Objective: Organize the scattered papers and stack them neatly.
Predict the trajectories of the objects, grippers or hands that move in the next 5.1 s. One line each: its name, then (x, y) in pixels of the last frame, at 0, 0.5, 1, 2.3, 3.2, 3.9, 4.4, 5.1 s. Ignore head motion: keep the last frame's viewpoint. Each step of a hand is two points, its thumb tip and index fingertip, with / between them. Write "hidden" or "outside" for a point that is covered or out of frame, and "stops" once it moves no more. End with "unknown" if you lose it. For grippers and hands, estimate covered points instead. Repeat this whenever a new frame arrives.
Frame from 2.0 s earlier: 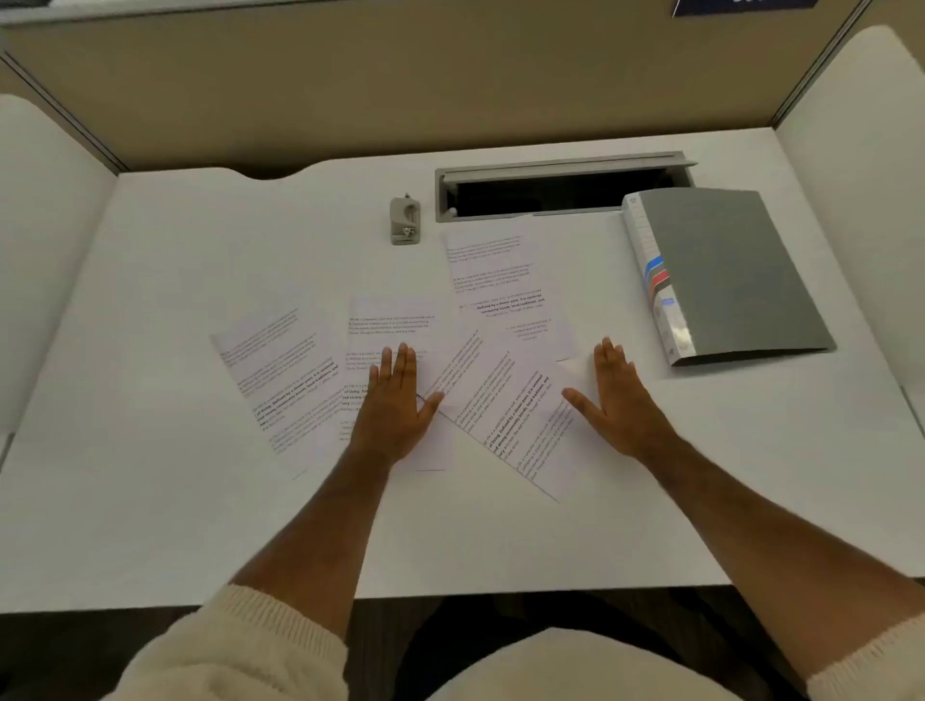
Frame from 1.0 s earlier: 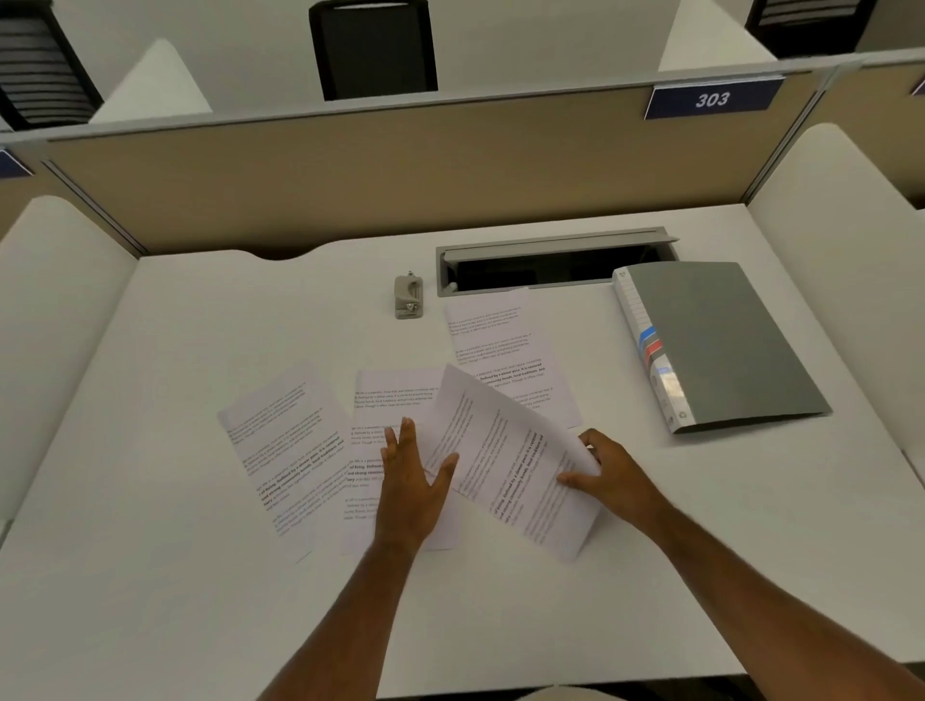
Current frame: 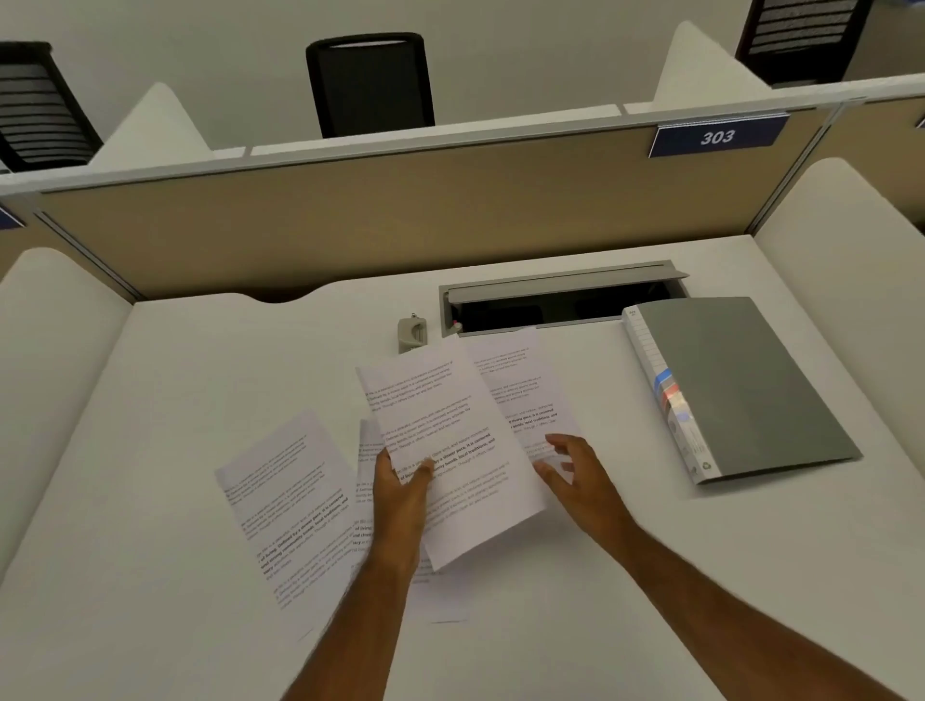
printed paper sheet: (449, 448) (426, 455) (442, 476) hidden hidden hidden hidden hidden
printed paper sheet: (522, 393) (515, 395) (540, 399) (520, 540) (588, 487) (542, 525) (524, 557) (537, 559)
printed paper sheet: (397, 520) (397, 520) (397, 520) (397, 520) (397, 520) (397, 520) (397, 520) (410, 575)
left hand: (433, 459)/(404, 433) (403, 462)/(377, 439) (417, 480)/(394, 454) (484, 500)/(482, 470) (521, 450)/(523, 425) (505, 466)/(488, 441) (390, 536)/(369, 529) (392, 543)/(368, 535)
right hand: (538, 466)/(545, 443) (514, 487)/(541, 433) (541, 455)/(554, 429) (557, 476)/(563, 455) (590, 437)/(595, 407) (560, 480)/(575, 456) (548, 507)/(563, 480) (556, 510)/(571, 485)

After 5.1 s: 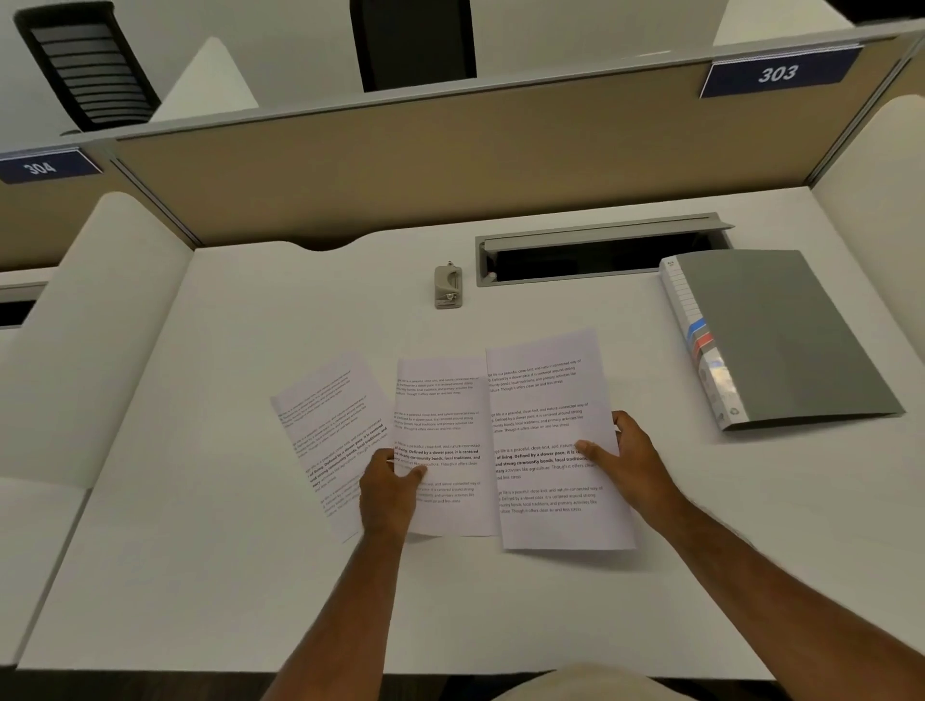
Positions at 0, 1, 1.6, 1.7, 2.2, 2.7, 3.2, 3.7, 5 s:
printed paper sheet: (556, 439) (606, 395) hidden hidden hidden hidden hidden hidden hidden
printed paper sheet: (444, 444) (527, 423) (541, 379) (550, 344) (554, 366) (555, 371) (514, 384) (466, 419) (464, 427)
printed paper sheet: (338, 441) (338, 441) (338, 441) (338, 441) (338, 441) (338, 441) (338, 441) (338, 441) (326, 423)
left hand: (424, 465)/(403, 457) (508, 450)/(496, 428) (515, 430)/(506, 398) (510, 407)/(507, 378) (522, 380)/(515, 348) (525, 387)/(520, 361) (494, 390)/(483, 374) (367, 413)/(352, 421) (317, 399)/(305, 391)
right hand: (579, 441)/(595, 421) (597, 405)/(599, 390) (581, 388)/(587, 362) (585, 369)/(590, 342) (583, 368)/(588, 342) (582, 377)/(585, 354) (546, 394)/(554, 373) (504, 420)/(510, 402) (503, 424)/(513, 407)

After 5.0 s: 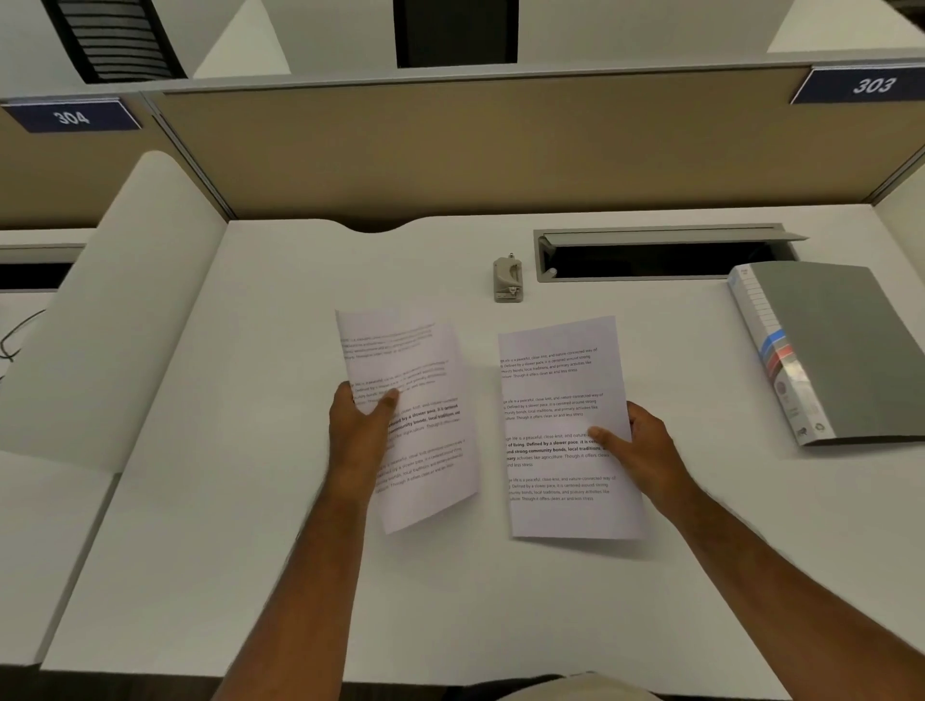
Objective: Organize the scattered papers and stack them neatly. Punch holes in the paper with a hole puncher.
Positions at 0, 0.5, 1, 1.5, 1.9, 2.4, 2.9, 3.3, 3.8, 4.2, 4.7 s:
printed paper sheet: (568, 429) (615, 405) hidden hidden hidden hidden hidden hidden hidden hidden hidden
printed paper sheet: (409, 416) (520, 427) (570, 441) (626, 350) (638, 380) (640, 366) (640, 383) (646, 383) (624, 374) (618, 336) (605, 335)
left hand: (396, 390)/(379, 380) (487, 403)/(469, 387) (536, 409)/(527, 399) (588, 352)/(579, 334) (594, 371)/(592, 353) (596, 355)/(596, 330) (606, 376)/(606, 356) (607, 385)/(615, 366) (585, 380)/(592, 366) (575, 325)/(566, 316) (504, 266)/(493, 267)
right hand: (591, 428)/(597, 410) (603, 409)/(599, 390) (611, 414)/(604, 397) (670, 366)/(670, 345) (664, 386)/(666, 366) (676, 380)/(677, 360) (662, 390)/(663, 369) (665, 392)/(671, 372) (650, 383)/(650, 365) (648, 341)/(648, 326) (631, 334)/(629, 323)

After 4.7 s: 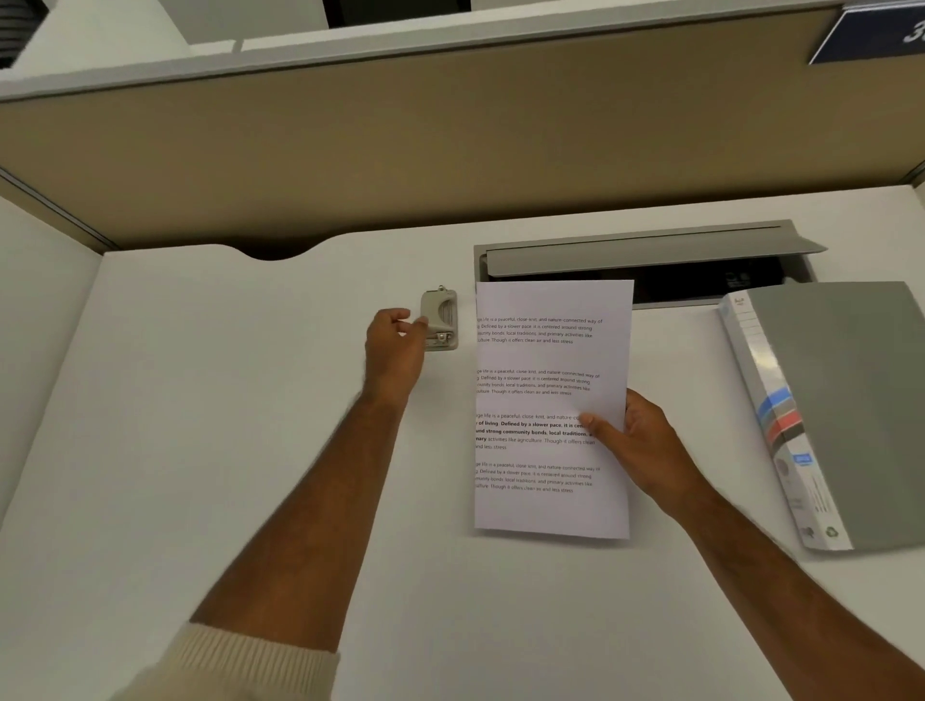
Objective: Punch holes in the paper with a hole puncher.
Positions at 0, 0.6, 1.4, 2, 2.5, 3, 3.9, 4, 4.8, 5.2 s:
printed paper sheet: (552, 411) (554, 416) (571, 526) (552, 572) (541, 567) (540, 570) (529, 565) (529, 563) stops
gray metal hole puncher: (439, 318) (438, 332) (448, 500) (452, 568) (447, 567) (450, 571) (453, 566) (454, 564) (453, 560) (455, 555)
left hand: (421, 316)/(411, 313) (426, 320)/(428, 317) (431, 493)/(431, 483) (436, 562)/(438, 552) (436, 561)/(437, 552) (441, 562)/(438, 554) (446, 557)/(441, 552) (443, 552)/(440, 550) (441, 549)/(425, 565) (441, 550)/(423, 561)
right hand: (583, 414)/(584, 391) (585, 420)/(586, 400) (604, 529)/(616, 486) (582, 577)/(588, 533) (572, 574)/(583, 533) (577, 580)/(587, 546) (562, 571)/(570, 531) (561, 569)/(569, 530) (559, 562)/(569, 524) (559, 562)/(568, 524)

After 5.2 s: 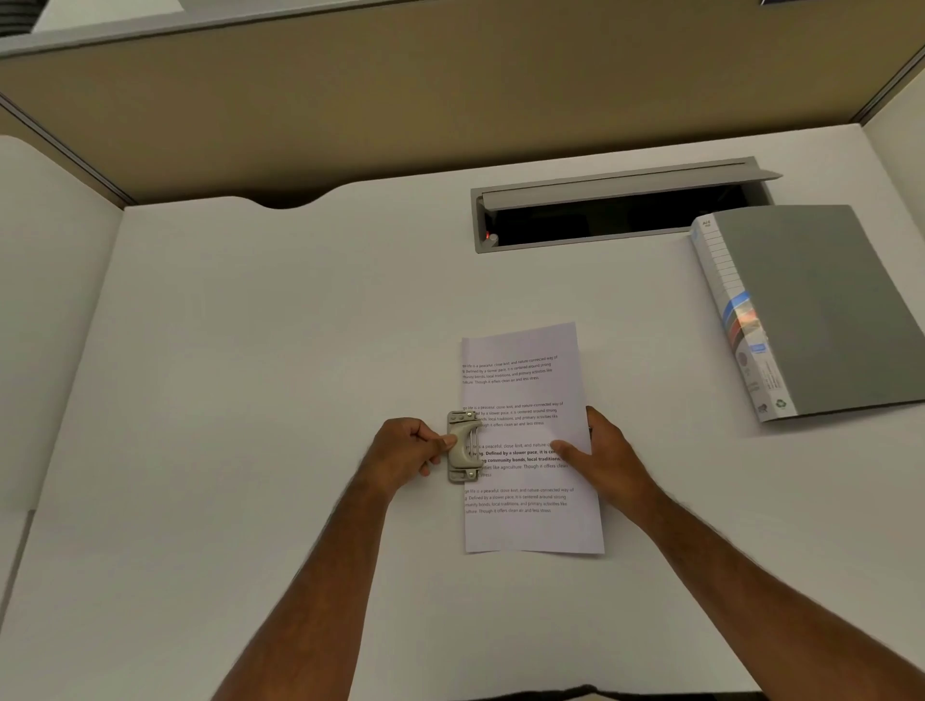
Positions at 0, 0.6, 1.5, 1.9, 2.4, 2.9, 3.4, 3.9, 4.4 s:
printed paper sheet: (528, 441) (527, 443) (547, 441) (564, 422) (559, 385) (551, 367) (550, 363) (548, 375) (587, 387)
gray metal hole puncher: (464, 445) (464, 446) (464, 446) (458, 420) (442, 296) (437, 244) stops
left hand: (452, 441)/(437, 452) (452, 441)/(441, 450) (454, 437)/(452, 439) (445, 405)/(444, 408) (430, 283)/(429, 288) (427, 228)/(426, 233) (420, 225)/(407, 227) (507, 355)/(508, 352) (528, 399)/(534, 374)
right hand: (553, 441)/(560, 413) (554, 443)/(560, 413) (574, 440)/(579, 411) (590, 421)/(595, 393) (582, 384)/(589, 360) (576, 370)/(579, 349) (575, 367)/(580, 344) (579, 387)/(586, 357) (605, 412)/(609, 380)

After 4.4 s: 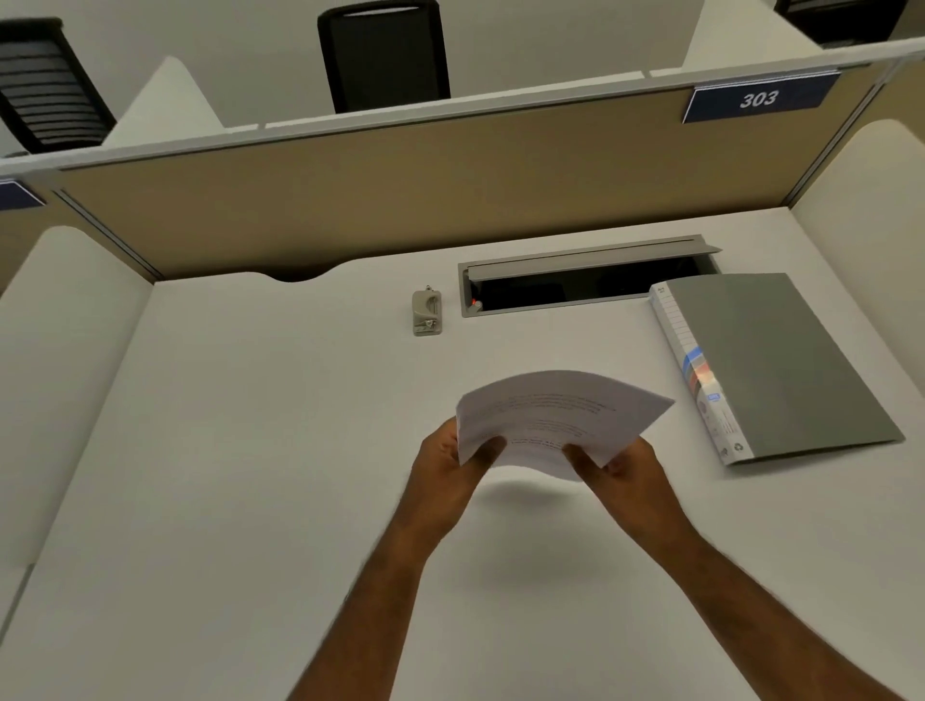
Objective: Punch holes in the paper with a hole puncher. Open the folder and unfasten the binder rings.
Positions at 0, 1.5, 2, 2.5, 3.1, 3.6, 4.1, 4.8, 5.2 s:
printed paper sheet: (546, 425) (443, 439) (326, 476) (249, 493) (262, 499) (252, 503) stops
gray ring binder folder: (772, 366) (772, 366) (772, 366) (772, 366) (772, 366) (772, 366) (772, 366) (768, 370) (790, 348)
left hand: (497, 437)/(502, 415) (413, 468)/(405, 445) (292, 496)/(282, 472) (217, 515)/(209, 491) (225, 515)/(197, 512) (324, 491)/(277, 465) (506, 482)/(475, 432) (588, 486)/(561, 435) (588, 483)/(559, 434)
right hand: (568, 450)/(570, 422) (469, 462)/(469, 439) (362, 493)/(372, 468) (315, 544)/(309, 498) (351, 548)/(349, 504) (483, 504)/(498, 458) (616, 504)/(645, 464) (772, 435)/(774, 435) (764, 435)/(791, 417)

